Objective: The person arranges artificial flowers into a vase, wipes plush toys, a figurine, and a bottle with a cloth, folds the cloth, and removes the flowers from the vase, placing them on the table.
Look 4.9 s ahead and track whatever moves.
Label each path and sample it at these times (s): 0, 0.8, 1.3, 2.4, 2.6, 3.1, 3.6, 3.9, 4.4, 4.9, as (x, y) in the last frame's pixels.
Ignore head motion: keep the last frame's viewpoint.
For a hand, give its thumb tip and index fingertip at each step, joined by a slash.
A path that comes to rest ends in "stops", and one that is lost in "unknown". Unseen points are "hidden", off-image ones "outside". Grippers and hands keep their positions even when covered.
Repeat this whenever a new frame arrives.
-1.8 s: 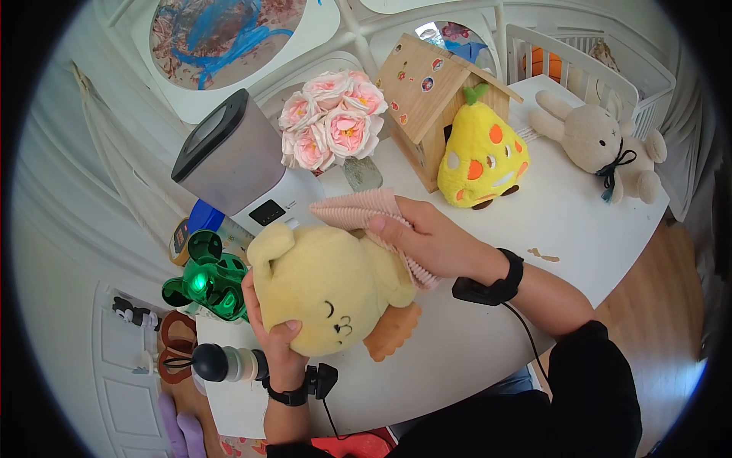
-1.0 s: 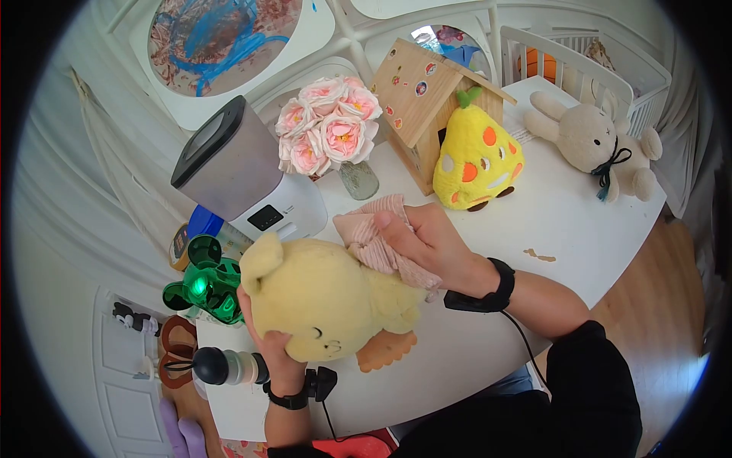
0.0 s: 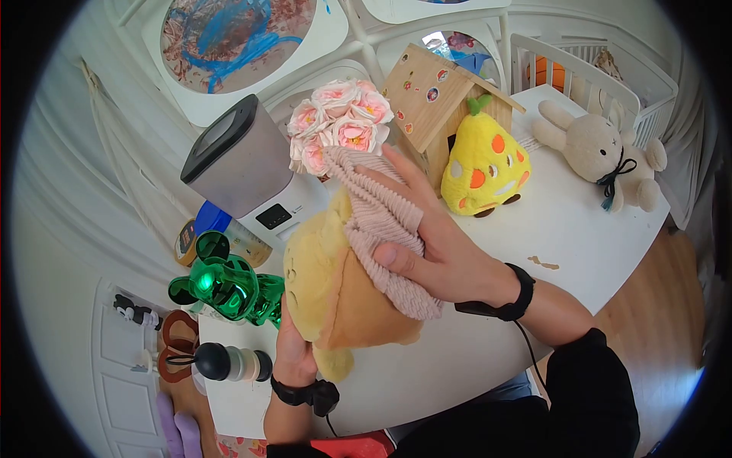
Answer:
yellow dog plush with biscuit: (337, 284) (329, 264) (309, 263) (355, 328) (360, 323) (350, 314) (353, 270) (345, 265) (338, 248) (452, 136)
pink ribbed cloth: (383, 227) (446, 181) (394, 246) (360, 278) (372, 248) (455, 301) stops
left hand: (286, 285)/(322, 268) (280, 291)/(303, 267) (282, 311)/(274, 279) (371, 343)/(335, 283) (361, 352)/(341, 295) (360, 338)/(328, 279) (262, 289)/(280, 253) (292, 317)/(289, 251) (312, 321)/(303, 285) (409, 244)/(436, 211)
right hand: (376, 258)/(371, 174) (468, 129)/(436, 129) (379, 238)/(359, 216) (359, 301)/(335, 260) (369, 261)/(357, 248) (409, 341)/(356, 253) (398, 244)/(382, 192) (385, 231)/(382, 182) (387, 331)/(348, 263) (528, 185)/(468, 150)

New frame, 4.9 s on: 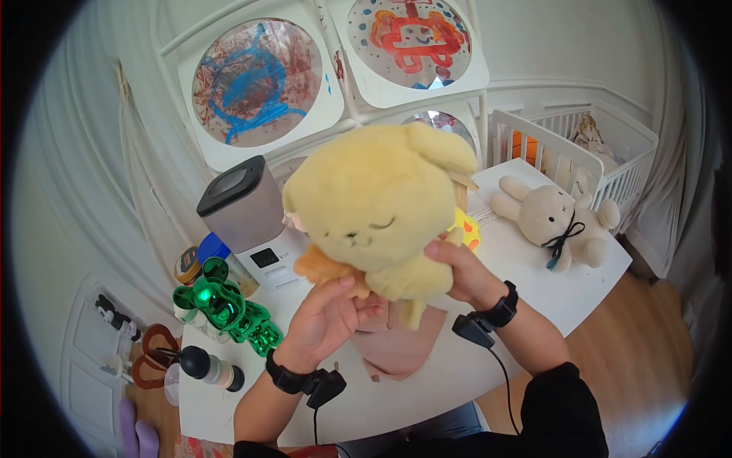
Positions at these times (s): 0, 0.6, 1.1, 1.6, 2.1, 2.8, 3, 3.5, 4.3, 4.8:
yellow dog plush with biscuit: (380, 215) (444, 182) (428, 92) (413, 111) (407, 116) (412, 112) (412, 112) (415, 111) (412, 111) (412, 117)
left hand: (344, 278)/(367, 262) (373, 209)/(420, 201) (393, 114)/(415, 113) (399, 127)/(403, 131) (398, 137)/(402, 140) (407, 141)/(402, 142) (407, 140)/(402, 141) (410, 140)/(403, 138) (401, 141)/(380, 133) (390, 199)/(393, 190)
right hand: (424, 247)/(397, 224) (498, 196)/(468, 185) (479, 113)/(458, 102) (442, 117)/(438, 114) (440, 118)/(438, 114) (452, 125)/(449, 130) (450, 151)/(450, 144) (439, 149)/(439, 118) (445, 131)/(458, 104) (470, 185)/(469, 165)

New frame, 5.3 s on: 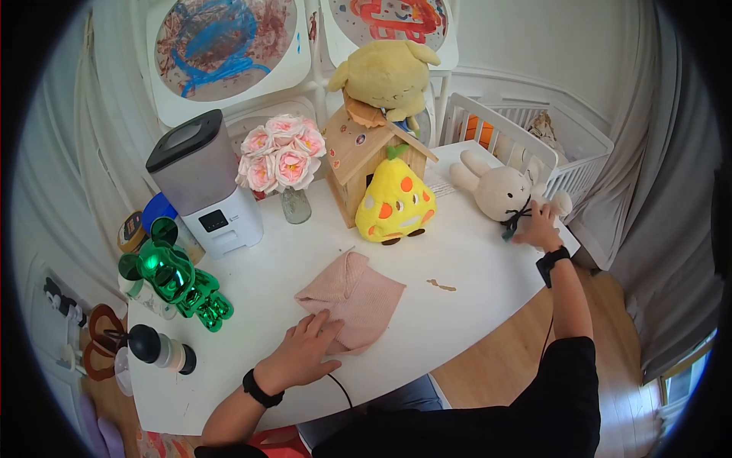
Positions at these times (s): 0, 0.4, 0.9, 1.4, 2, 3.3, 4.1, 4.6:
pink ribbed cloth: (352, 300) (392, 300) (382, 301) (382, 301) (391, 289) (282, 236) (252, 258) (309, 226)
white rabbit plush with dark bow: (511, 198) (527, 205) (540, 239) (271, 319) (265, 299) (254, 275) (215, 271) (253, 281)
left hand: (337, 365)/(338, 326) (387, 366)/(394, 325) (316, 373)/(324, 369) (273, 337)/(271, 308) (258, 356)/(249, 310) (253, 287)/(216, 238) (235, 279)/(221, 252) (232, 274)/(219, 247)
right hand: (517, 244)/(534, 204) (545, 226)/(548, 213) (591, 261)/(596, 264) (328, 406)/(315, 400) (391, 293)/(381, 273) (293, 237)/(280, 236) (275, 292)/(253, 240) (321, 211)/(308, 192)

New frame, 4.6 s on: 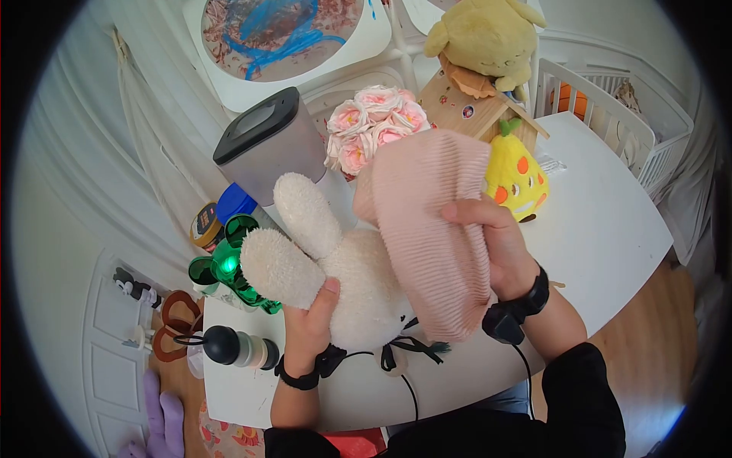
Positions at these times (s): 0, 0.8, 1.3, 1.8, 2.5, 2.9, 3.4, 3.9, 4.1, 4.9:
pink ribbed cloth: (432, 227) (346, 271) (349, 269) (400, 214) (348, 356) (392, 234) (368, 275) (423, 227) (426, 230) (486, 181)
white rabbit plush with dark bow: (355, 286) (300, 206) (312, 209) (378, 296) (355, 276) (304, 257) (339, 242) (442, 320) (394, 357) (379, 284)
left hand: (331, 282)/(312, 248) (334, 288)/(312, 249) (343, 316)/(323, 281) (354, 319)/(341, 282) (316, 266)/(311, 249) (344, 284)/(339, 260) (398, 340)/(402, 307) (434, 361)/(437, 304) (415, 343)/(412, 279) (338, 288)/(315, 246)
right hand: (449, 208)/(426, 181) (398, 323)/(359, 276) (371, 330)/(341, 273) (391, 227)/(377, 237) (360, 381)/(352, 371) (398, 337)/(370, 276) (360, 358)/(332, 327) (450, 231)/(420, 229) (460, 307)/(429, 253) (480, 227)/(485, 158)

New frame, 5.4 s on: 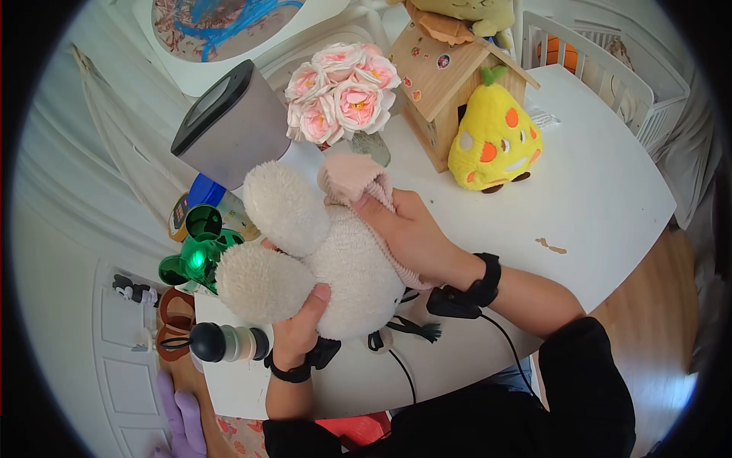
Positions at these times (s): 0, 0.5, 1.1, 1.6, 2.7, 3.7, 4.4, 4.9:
pink ribbed cloth: (361, 192) (372, 185) (306, 326) (346, 170) (338, 264) (363, 184) (308, 274) (335, 278)
white rabbit plush with dark bow: (343, 273) (331, 264) (327, 232) (363, 310) (241, 223) (346, 272) (258, 269) (292, 301)
left hand: (324, 291)/(281, 234) (278, 252)/(276, 234) (310, 285)/(285, 250) (346, 318)/(303, 271) (268, 268)/(259, 243) (309, 296)/(292, 264) (330, 297)/(289, 251) (335, 302)/(275, 247)
right hand: (357, 204)/(343, 214) (366, 213)/(352, 213) (342, 351)/(334, 342) (367, 238)/(335, 157) (350, 330)/(318, 301) (371, 187)/(350, 182) (355, 310)/(326, 286) (342, 370)/(289, 343)

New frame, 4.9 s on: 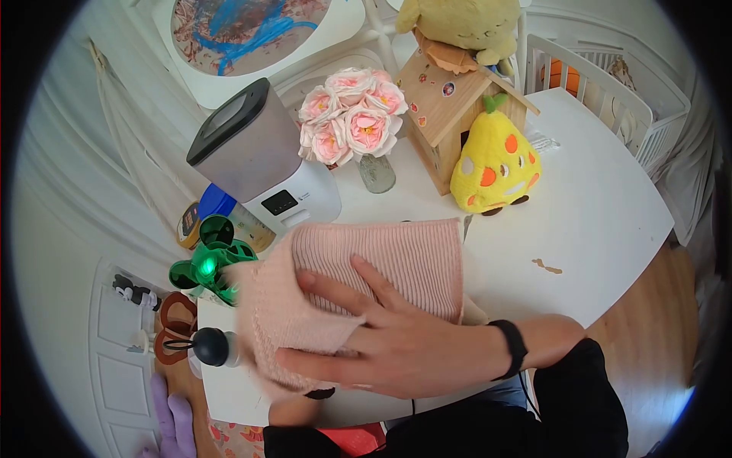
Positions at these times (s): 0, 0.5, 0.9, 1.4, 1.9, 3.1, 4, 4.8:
pink ribbed cloth: (343, 289) (341, 269) (344, 283) (342, 266) (364, 212) (350, 222) (522, 240) (389, 306)
white rabbit plush with dark bow: (300, 310) (333, 338) (286, 290) (276, 359) (372, 292) (301, 295) (355, 267) (321, 229)
left hand: (341, 311)/(288, 258) (349, 323)/(305, 275) (312, 291)/(292, 244) (316, 328)/(261, 287) (365, 331)/(324, 300) (257, 327)/(228, 269) (258, 283)/(280, 250) (327, 285)/(333, 272)
right hand: (344, 373)/(299, 344) (357, 353)/(326, 288) (380, 312)/(369, 277) (347, 331)/(317, 283) (381, 217)/(374, 221) (369, 260)/(358, 218) (426, 194)/(394, 185) (403, 319)/(383, 282)

